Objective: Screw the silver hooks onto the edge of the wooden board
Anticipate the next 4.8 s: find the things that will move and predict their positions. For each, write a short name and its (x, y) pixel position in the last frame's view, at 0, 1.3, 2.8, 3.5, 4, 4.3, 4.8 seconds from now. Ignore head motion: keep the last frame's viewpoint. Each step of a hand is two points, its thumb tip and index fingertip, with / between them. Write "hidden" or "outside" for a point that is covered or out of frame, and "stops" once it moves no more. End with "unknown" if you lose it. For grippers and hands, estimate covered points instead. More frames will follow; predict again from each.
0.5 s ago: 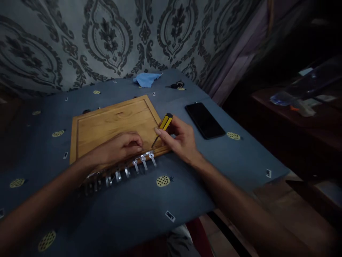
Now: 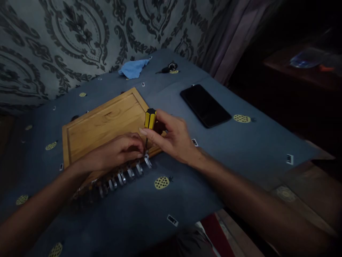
yellow and black screwdriver: (149, 126) (150, 128) (149, 126) (149, 126) (148, 127) (147, 129) (163, 136)
left hand: (145, 153)/(141, 158) (147, 153)/(140, 159) (149, 165)/(142, 147) (150, 168)/(143, 144) (151, 167)/(143, 146) (150, 167)/(143, 148) (149, 167)/(142, 150)
right hand: (136, 130)/(156, 134) (138, 129)/(154, 133) (138, 130)/(152, 132) (135, 132)/(155, 132) (134, 134)/(155, 134) (133, 134)/(153, 135) (147, 137)/(162, 138)

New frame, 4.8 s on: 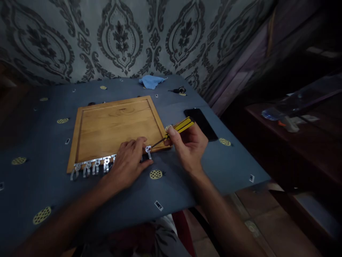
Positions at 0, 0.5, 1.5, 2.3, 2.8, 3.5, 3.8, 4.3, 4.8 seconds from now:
yellow and black screwdriver: (175, 131) (169, 132) (154, 133) (146, 131) (152, 131) (153, 133) stops
right hand: (165, 127)/(172, 133) (159, 131)/(169, 138) (141, 136)/(149, 134) (135, 137)/(146, 130) (143, 134)/(152, 131) (145, 136)/(148, 131) (141, 141)/(152, 135) (141, 139)/(152, 137) (142, 135)/(159, 135)

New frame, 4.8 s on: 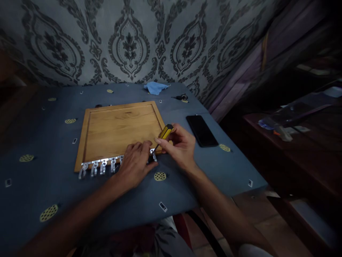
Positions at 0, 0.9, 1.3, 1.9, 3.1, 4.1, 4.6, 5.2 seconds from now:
yellow and black screwdriver: (164, 136) (163, 133) (163, 132) (166, 130) (155, 135) (157, 137) (161, 139) (158, 140)
left hand: (153, 161)/(152, 149) (152, 160)/(153, 148) (151, 162)/(152, 149) (172, 130)/(169, 123) (154, 130)/(153, 124) (154, 134)/(159, 125) (159, 134)/(163, 124) (166, 134)/(158, 126)
right hand: (152, 138)/(166, 139) (154, 132)/(166, 136) (155, 132)/(166, 136) (156, 131)/(165, 135) (150, 164)/(151, 150) (151, 164)/(152, 151) (150, 163)/(150, 149) (148, 161)/(148, 147)

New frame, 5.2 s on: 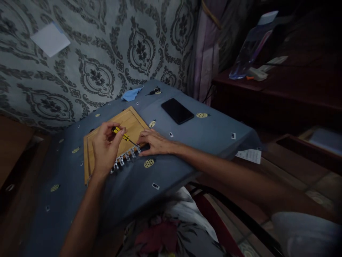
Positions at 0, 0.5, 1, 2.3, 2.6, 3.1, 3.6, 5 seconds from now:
left hand: (125, 129)/(120, 126) (123, 133)/(120, 124) (123, 133)/(119, 124) (125, 136)/(123, 126) (123, 134)/(123, 122) (121, 135)/(120, 125) (125, 134)/(123, 124) (121, 134)/(118, 126)

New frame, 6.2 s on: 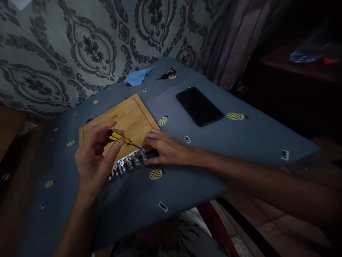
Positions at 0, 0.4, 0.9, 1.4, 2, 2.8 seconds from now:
left hand: (124, 138)/(117, 124) (124, 139)/(121, 127) (117, 138)/(111, 126) (120, 140)/(116, 127) (125, 143)/(124, 134) (118, 139)/(112, 128)

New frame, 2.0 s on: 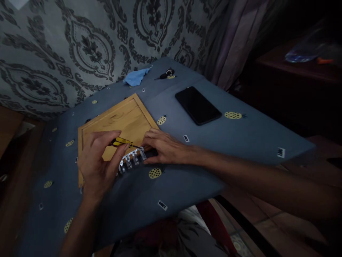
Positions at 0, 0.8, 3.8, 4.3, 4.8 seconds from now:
left hand: (124, 142)/(123, 133) (118, 138)/(112, 127) unknown

